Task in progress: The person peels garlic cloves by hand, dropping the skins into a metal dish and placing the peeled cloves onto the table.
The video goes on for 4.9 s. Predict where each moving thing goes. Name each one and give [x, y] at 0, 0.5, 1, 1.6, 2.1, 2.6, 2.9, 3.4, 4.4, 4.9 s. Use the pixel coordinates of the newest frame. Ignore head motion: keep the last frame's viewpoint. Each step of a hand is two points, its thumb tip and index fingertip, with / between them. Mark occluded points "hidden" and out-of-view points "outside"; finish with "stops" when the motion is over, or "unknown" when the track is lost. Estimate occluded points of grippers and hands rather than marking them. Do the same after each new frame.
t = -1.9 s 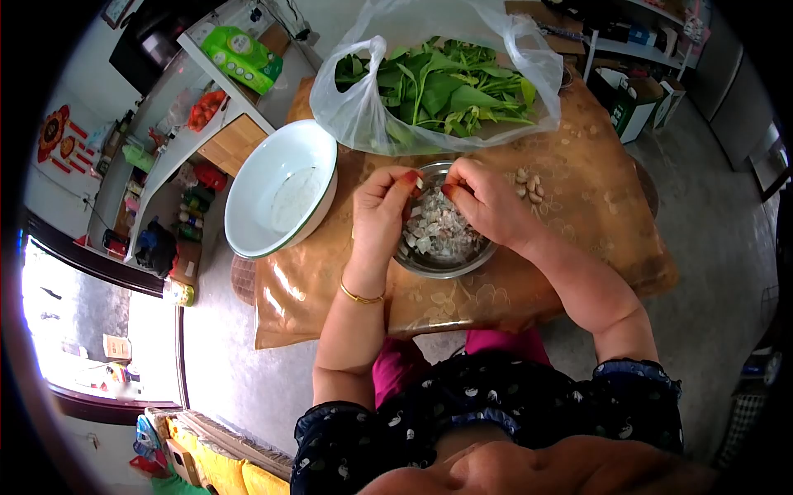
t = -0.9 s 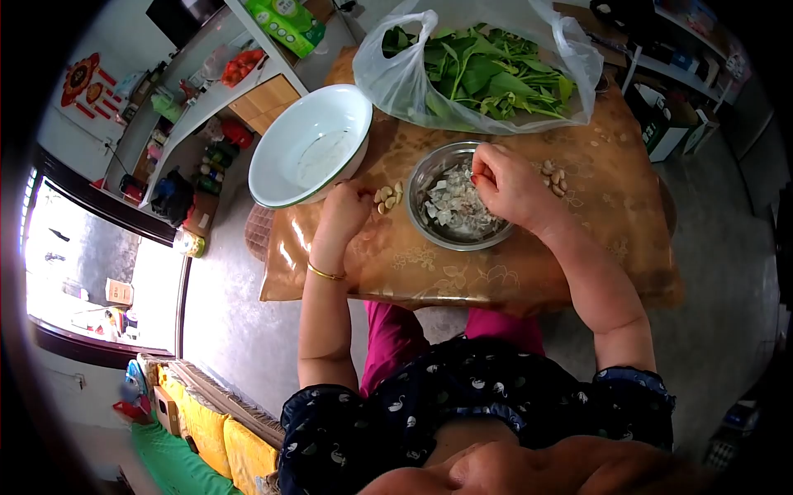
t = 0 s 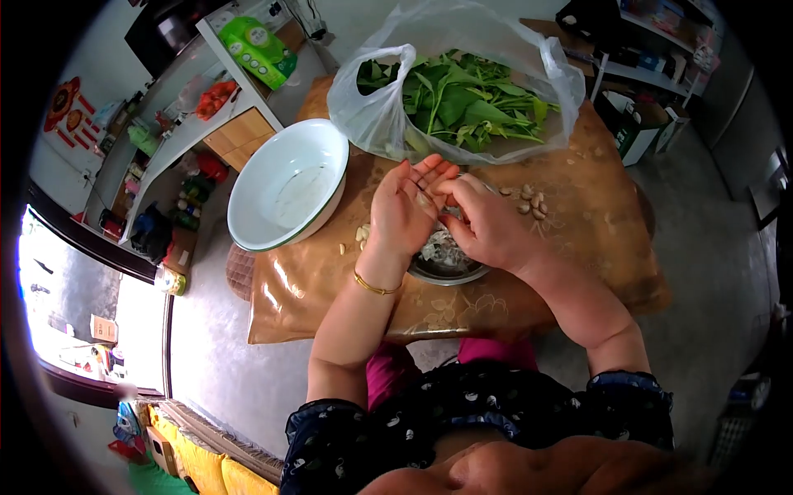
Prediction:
curved garlic clove: [423, 198] [450, 187] [452, 188] [452, 189] [451, 192] [453, 197] [457, 198] [453, 197] [455, 188] [437, 174]
left hand: [403, 161]/[437, 158] [438, 188]/[445, 165] [445, 196]/[454, 174] [447, 196]/[455, 181] [449, 199]/[453, 189] [447, 206]/[452, 191] [447, 208]/[456, 190] [446, 207]/[456, 190] [453, 199]/[465, 186] [436, 180]/[452, 178]
right hand: [450, 217]/[449, 199] [456, 194]/[457, 192] [465, 189]/[461, 193] [463, 192]/[460, 194] [459, 199]/[460, 199] [461, 204]/[460, 204] [466, 204]/[467, 209] [464, 201]/[464, 208] [473, 196]/[467, 198] [465, 215]/[462, 213]

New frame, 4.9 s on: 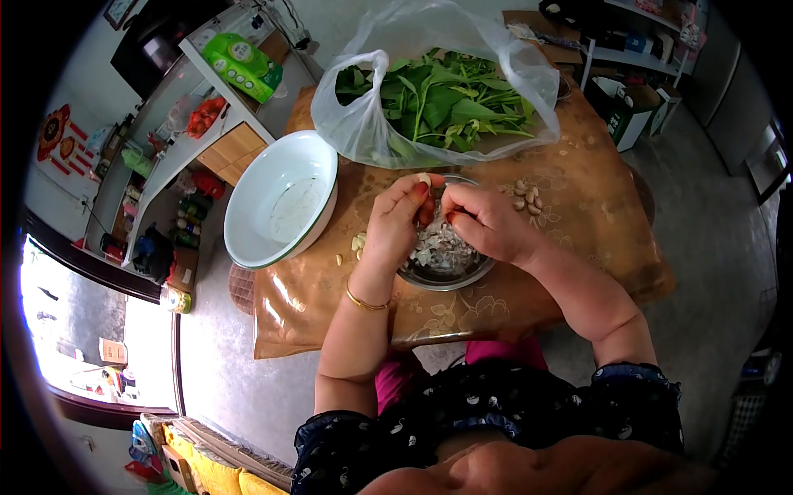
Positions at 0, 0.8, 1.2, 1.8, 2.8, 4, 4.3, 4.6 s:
curved garlic clove: [425, 179] [439, 190] [447, 193] [429, 183] [428, 185] [434, 188] stops
left hand: [424, 186]/[441, 182] [433, 201]/[444, 192] [444, 205]/[456, 198] [425, 188]/[438, 178] [422, 194]/[423, 177] [428, 196]/[432, 190] stops
right hand: [456, 219]/[453, 217] [454, 202]/[455, 188] [458, 191]/[463, 189] [452, 203]/[454, 199] [451, 226]/[452, 214] [455, 198]/[451, 193] stops

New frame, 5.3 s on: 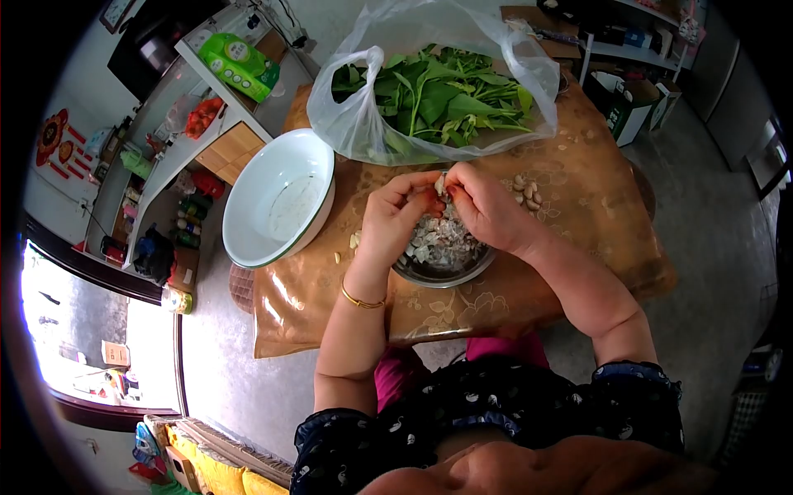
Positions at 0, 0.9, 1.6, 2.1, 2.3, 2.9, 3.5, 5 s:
left hand: [433, 197]/[435, 176] [422, 193]/[431, 174] [422, 190]/[430, 176] [422, 189]/[435, 181] [420, 187]/[431, 178] [427, 187]/[431, 182] [427, 191]/[432, 188] [419, 199]/[431, 189]
right hand: [455, 191]/[450, 188] [460, 196]/[455, 198] [456, 210]/[447, 200] [454, 198]/[446, 190] [454, 200]/[445, 189] [455, 193]/[452, 187] [453, 200]/[453, 194] [458, 191]/[452, 192]

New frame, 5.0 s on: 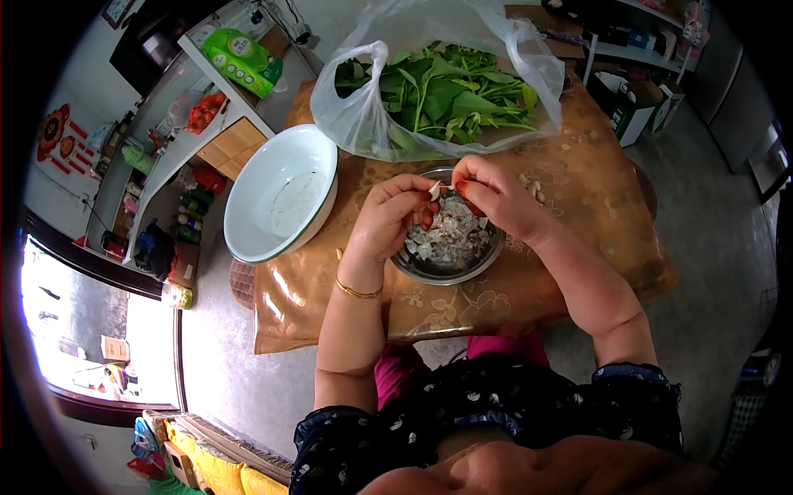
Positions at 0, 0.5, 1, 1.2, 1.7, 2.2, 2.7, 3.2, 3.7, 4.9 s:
curved garlic clove: [435, 191] [424, 178] [433, 181] [436, 184] [436, 186] [439, 186] [446, 197] [428, 183] [436, 183] [439, 190]
left hand: [423, 196]/[435, 186] [416, 181]/[428, 173] [427, 187]/[432, 182] [428, 189]/[430, 182] [430, 190]/[432, 186] [433, 194]/[436, 189] [438, 204]/[443, 198] [421, 188]/[430, 177] [428, 186]/[433, 178] [429, 193]/[439, 183]
right hand: [462, 189]/[456, 189] [461, 189]/[463, 190] [456, 194]/[453, 183] [455, 195]/[454, 187] [456, 196]/[455, 190] [459, 201]/[460, 195] [464, 183]/[465, 175] [464, 193]/[465, 186] stops

